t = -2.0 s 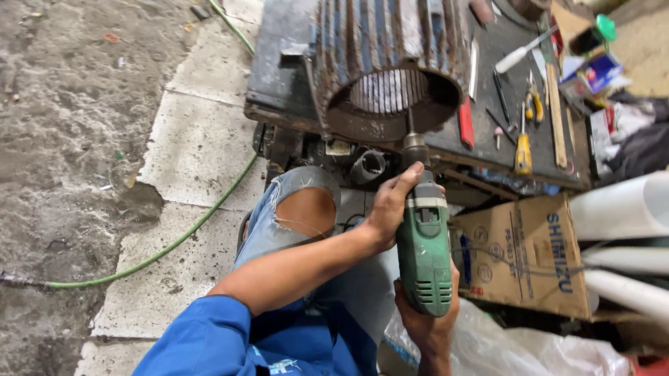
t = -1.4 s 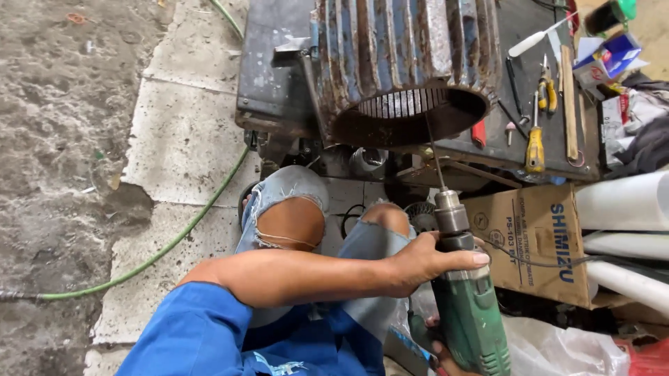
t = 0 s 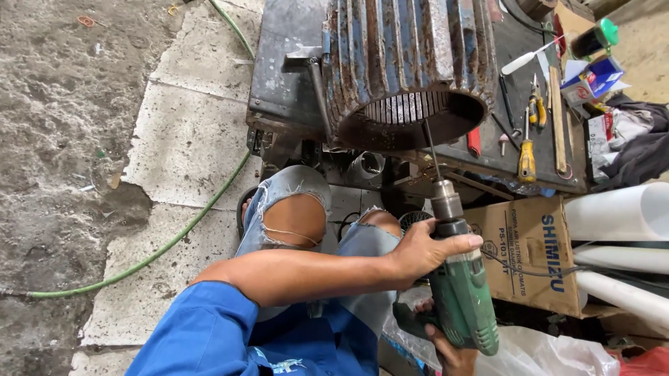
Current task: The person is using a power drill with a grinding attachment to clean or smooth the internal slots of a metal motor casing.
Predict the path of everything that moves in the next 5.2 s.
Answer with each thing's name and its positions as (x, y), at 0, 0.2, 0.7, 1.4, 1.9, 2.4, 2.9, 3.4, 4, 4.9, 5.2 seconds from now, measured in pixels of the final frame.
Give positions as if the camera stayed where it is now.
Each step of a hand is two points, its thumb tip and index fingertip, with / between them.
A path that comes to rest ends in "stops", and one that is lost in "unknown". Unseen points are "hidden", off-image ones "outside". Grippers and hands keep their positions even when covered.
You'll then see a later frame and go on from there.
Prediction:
green power drill: (462, 282) (461, 265) (435, 236) (421, 285) (418, 284) (421, 281) (431, 277) (437, 275) (444, 274) (441, 244) (441, 268)
left hand: (478, 240)/(469, 238) (475, 221)/(463, 223) (444, 188)/(447, 195) (439, 241)/(449, 249) (434, 236)/(446, 248) (437, 232)/(451, 246) (446, 229)/(459, 240) (450, 225)/(464, 238) (457, 219)/(465, 235) (452, 193)/(451, 203) (460, 217)/(452, 220)
right hand: (427, 322)/(429, 303) (428, 310)/(428, 293) (401, 279)/(409, 265) (401, 320)/(446, 297) (406, 315)/(443, 298) (411, 312)/(446, 293) (423, 310)/(458, 286) (429, 309)/(467, 284) (437, 313)/(475, 280) (416, 288)/(464, 258) (413, 308)/(461, 284)

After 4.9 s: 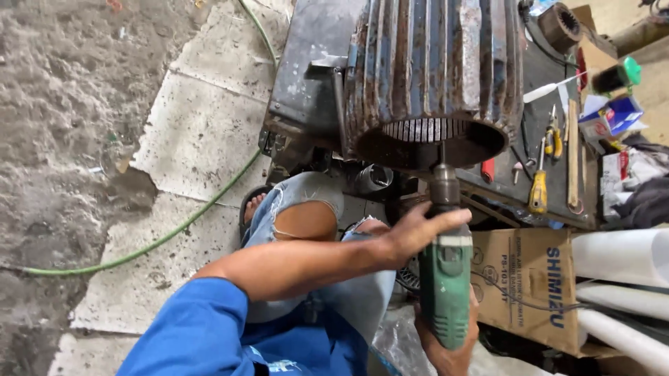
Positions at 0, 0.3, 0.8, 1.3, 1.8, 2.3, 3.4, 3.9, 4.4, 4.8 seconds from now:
green power drill: (447, 266) (445, 291) (437, 281) (434, 293) (428, 299) (433, 279) (436, 249) (443, 249) (438, 256) (437, 265)
left hand: (466, 217)/(463, 227) (472, 243)/(463, 245) (463, 234)/(459, 233) (455, 239)/(451, 249) (446, 248)/(466, 258) (445, 228)/(468, 238) (444, 187)/(465, 205) (454, 190)/(463, 201) (447, 196)/(461, 210) (447, 204)/(451, 212)
right hand: (417, 308)/(468, 282) (411, 328)/(463, 309) (393, 322)/(400, 304) (387, 339)/(387, 322) (380, 347)/(384, 328) (386, 327)/(385, 317) (390, 298)/(391, 291) (394, 298)/(394, 288) (387, 304)/(392, 284) (388, 313)/(388, 299)

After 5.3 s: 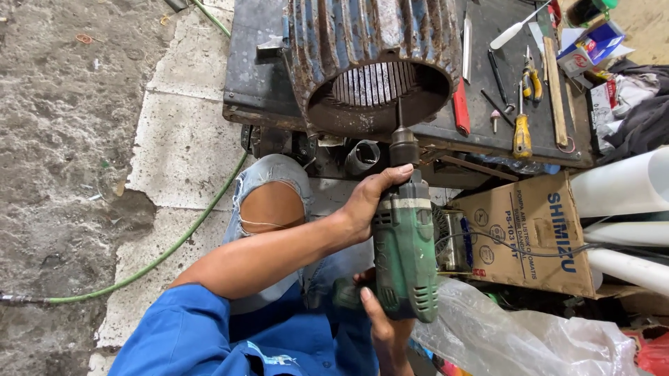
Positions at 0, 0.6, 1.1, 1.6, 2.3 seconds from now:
green power drill: (407, 232) (417, 264) (419, 275) (417, 288) (406, 268)
left hand: (408, 169)/(412, 184) (414, 203)/(434, 218) (420, 216)/(438, 227) (419, 228)/(441, 241) (402, 200)/(428, 220)
right hand: (365, 290)/(366, 275) (377, 320)/(377, 306) (382, 327)/(380, 304) (382, 339)/(387, 313) (374, 319)/(377, 298)

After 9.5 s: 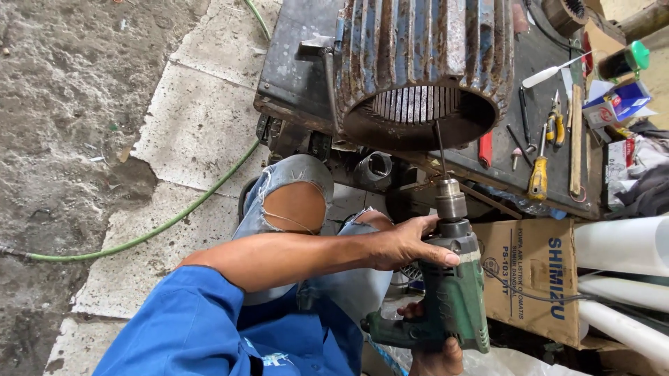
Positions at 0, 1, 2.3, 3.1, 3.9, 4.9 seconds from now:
green power drill: (455, 280) (442, 245) (436, 288) (431, 244) (437, 289) (435, 308)
left hand: (453, 261)/(466, 232) (437, 220)/(455, 205) (442, 262)/(457, 243) (433, 205)/(456, 198) (442, 262)/(462, 246) (443, 286)/(463, 270)
right hand: (452, 339)/(425, 305) (419, 304)/(421, 272) (392, 323)/(395, 316) (385, 283)/(409, 273) (397, 321)/(408, 306) (394, 332)/(405, 324)

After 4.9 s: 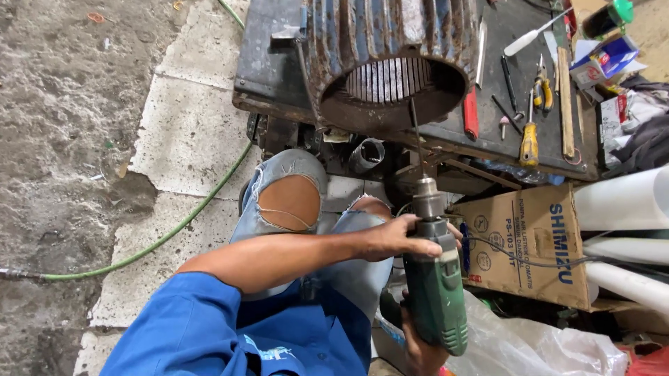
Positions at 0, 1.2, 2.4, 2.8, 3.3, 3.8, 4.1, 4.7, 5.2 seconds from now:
green power drill: (436, 278) (439, 244) (430, 219) (410, 212) (405, 263) (406, 244) (405, 267) (411, 267) (413, 268)
left hand: (436, 252)/(457, 236) (444, 217)/(451, 205) (432, 188)/(442, 177) (408, 163)/(435, 170) (413, 205)/(443, 225) (410, 186)/(442, 205) (414, 218)/(439, 232) (419, 216)/(444, 229) (421, 215)/(447, 229)
right hand: (401, 307)/(411, 299) (406, 284)/(419, 274) (398, 265)/(412, 251) (390, 264)/(432, 241) (395, 304)/(433, 290) (392, 296)/(436, 273) (395, 300)/(427, 293) (398, 295)/(434, 289) (397, 301)/(440, 293)

